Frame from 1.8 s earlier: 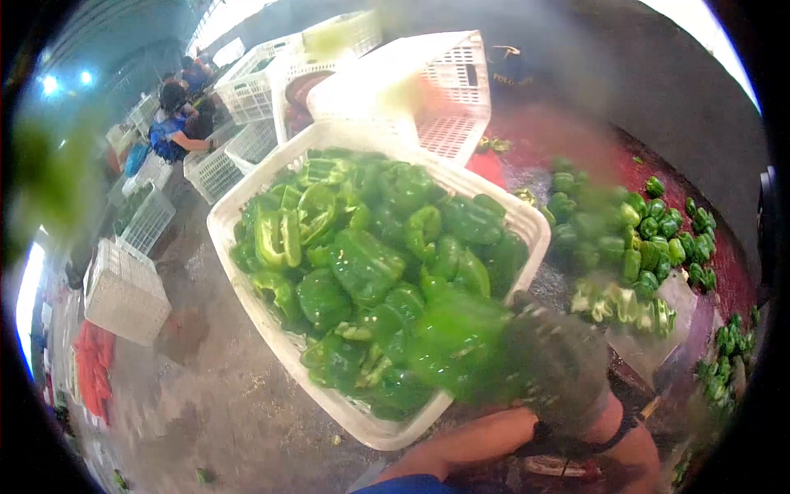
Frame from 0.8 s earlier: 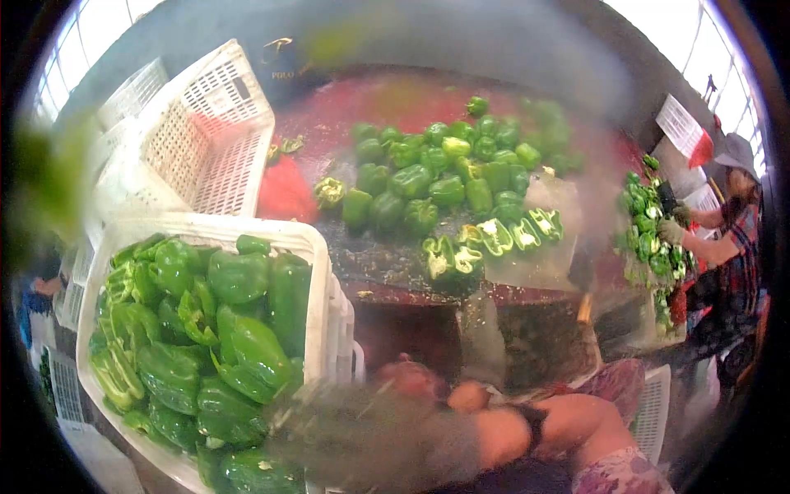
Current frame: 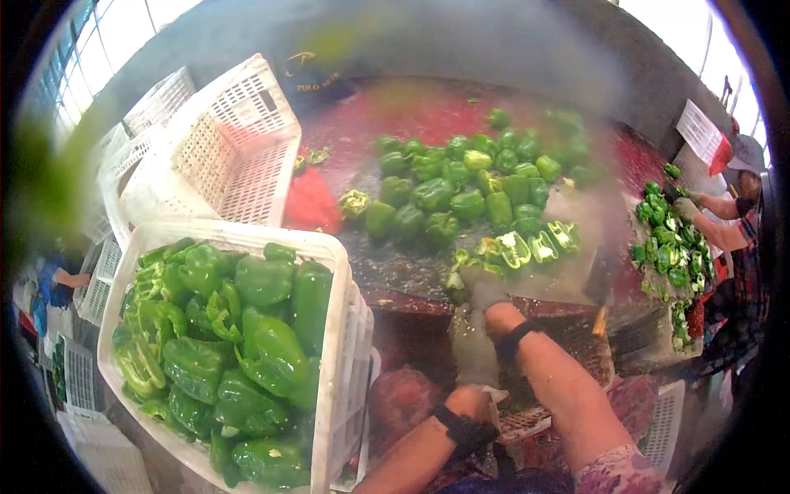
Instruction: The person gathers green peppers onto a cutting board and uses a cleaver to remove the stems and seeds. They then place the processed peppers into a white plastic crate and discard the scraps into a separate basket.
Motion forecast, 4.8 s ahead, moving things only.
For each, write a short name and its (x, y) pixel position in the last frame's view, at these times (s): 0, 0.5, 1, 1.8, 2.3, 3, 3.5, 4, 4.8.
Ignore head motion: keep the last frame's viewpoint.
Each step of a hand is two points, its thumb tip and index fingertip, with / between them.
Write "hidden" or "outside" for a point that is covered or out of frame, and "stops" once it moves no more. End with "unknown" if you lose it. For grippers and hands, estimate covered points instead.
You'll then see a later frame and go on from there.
green pepper half: (458, 279) (475, 317) (501, 332) (512, 326) (497, 325) hidden hidden hidden hidden
green pepper half: (513, 249) (513, 249) (513, 249) (513, 249) (513, 249) (541, 254) (552, 322) (557, 374) (524, 442)
left hand: (485, 351)/(494, 346) (458, 296)/(472, 286) (496, 319)/(497, 302) (520, 332)/(515, 311) (499, 325)/(493, 311) (523, 330)/(523, 299) (481, 469)/(477, 452) outside (508, 434)/(525, 399)
right hand: (463, 287)/(463, 278) (482, 335)/(474, 313) (498, 361)/(498, 344) (510, 355)/(508, 349) (516, 323)/(516, 306) (546, 309)/(545, 302) (561, 341)/(560, 334) (565, 403)/(569, 384) (522, 462)/(519, 429)

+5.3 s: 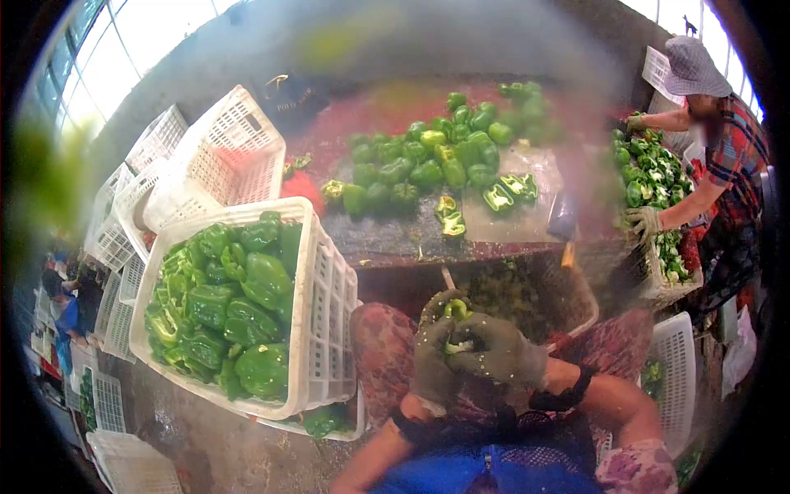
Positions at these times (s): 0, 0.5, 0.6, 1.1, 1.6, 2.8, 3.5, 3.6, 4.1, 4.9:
ragged green pepper piece with pale core: (451, 217) (451, 217) (451, 217) (451, 217) (451, 217) (451, 217) (451, 231) (463, 238) (474, 244) (480, 340)
left hand: (449, 323)/(455, 296) (442, 316)/(459, 291) (453, 319)/(469, 294) (468, 329)/(464, 292) (371, 379)/(322, 323) (164, 340)/(151, 326) (209, 363)/(195, 351) (205, 365)/(187, 349) (428, 369)/(421, 336) (470, 358)/(471, 318)
right hand: (457, 359)/(453, 340) (485, 337)/(485, 310) (475, 352)/(469, 327) (514, 296)/(513, 282) (536, 299)/(534, 282) (458, 231)/(460, 210) (452, 218)/(461, 207) (464, 224)/(475, 214) (484, 243)/(475, 238) (486, 349)/(489, 341)

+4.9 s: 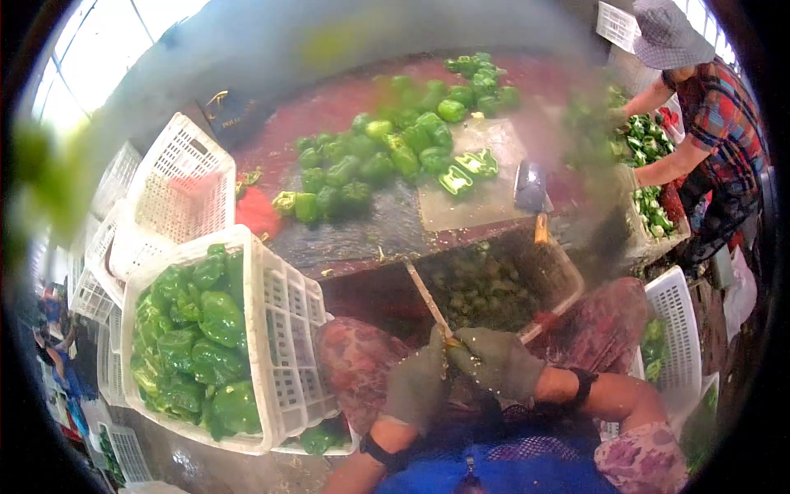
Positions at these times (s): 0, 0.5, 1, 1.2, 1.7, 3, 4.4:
ragged green pepper piece with pale core: (449, 346) (470, 343) (480, 327) (483, 335) (489, 330) (496, 301) (456, 301)
left hand: (443, 364)/(436, 323) (470, 370)/(462, 324) (480, 341)/(467, 298) (481, 335)/(466, 302) (486, 332)/(475, 294) (487, 308)/(479, 291) (433, 289)/(463, 284)
right hand: (455, 356)/(459, 345) (476, 349)/(479, 345) (482, 320)/(473, 311) (482, 319)/(473, 310) (487, 315)/(476, 303) (491, 284)/(482, 278) (480, 311)/(469, 292)

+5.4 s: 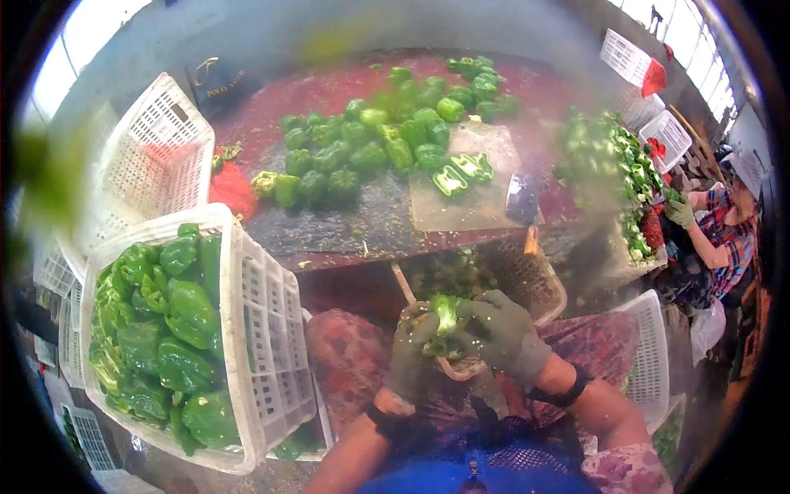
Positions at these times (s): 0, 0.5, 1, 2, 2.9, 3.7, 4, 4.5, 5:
ragged green pepper piece with pale core: (444, 324) (442, 324) (441, 333) (442, 344) (423, 358) (253, 447) hidden hidden hidden
left hand: (431, 316)/(436, 301) (443, 325)/(446, 291) (445, 326)/(450, 298) (440, 328)/(444, 317) (438, 360)/(414, 337) (248, 434)/(231, 431) (242, 447)/(229, 436) (276, 437)/(247, 433) (277, 436)/(258, 425)
right hand: (460, 335)/(459, 309) (456, 345)/(454, 312) (455, 341)/(448, 323) (448, 357)/(444, 341) (486, 330)/(490, 316) (496, 352)/(493, 330) (487, 360)/(486, 339) (464, 380)/(459, 361) (469, 389)/(466, 371)

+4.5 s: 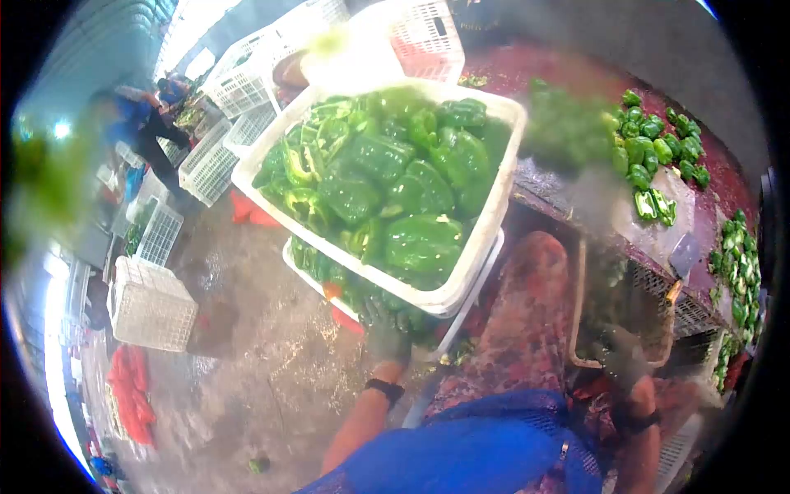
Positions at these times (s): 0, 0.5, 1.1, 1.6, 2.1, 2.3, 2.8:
green pepper half: (646, 206) (646, 206) (646, 206) (646, 206) (646, 206) (644, 204) (630, 226)
left hand: (401, 315)/(376, 297) (404, 315)/(393, 297) (410, 323)/(378, 302) (666, 302)/(680, 273) (631, 230)/(632, 220) (633, 228)/(636, 221) (621, 220)/(615, 215)
right hand: (597, 350)/(601, 334) (598, 358)/(603, 344) (597, 350)/(602, 333) (610, 249)/(610, 240) (639, 219)/(641, 209) (645, 215)/(648, 205) (629, 235)/(632, 223)

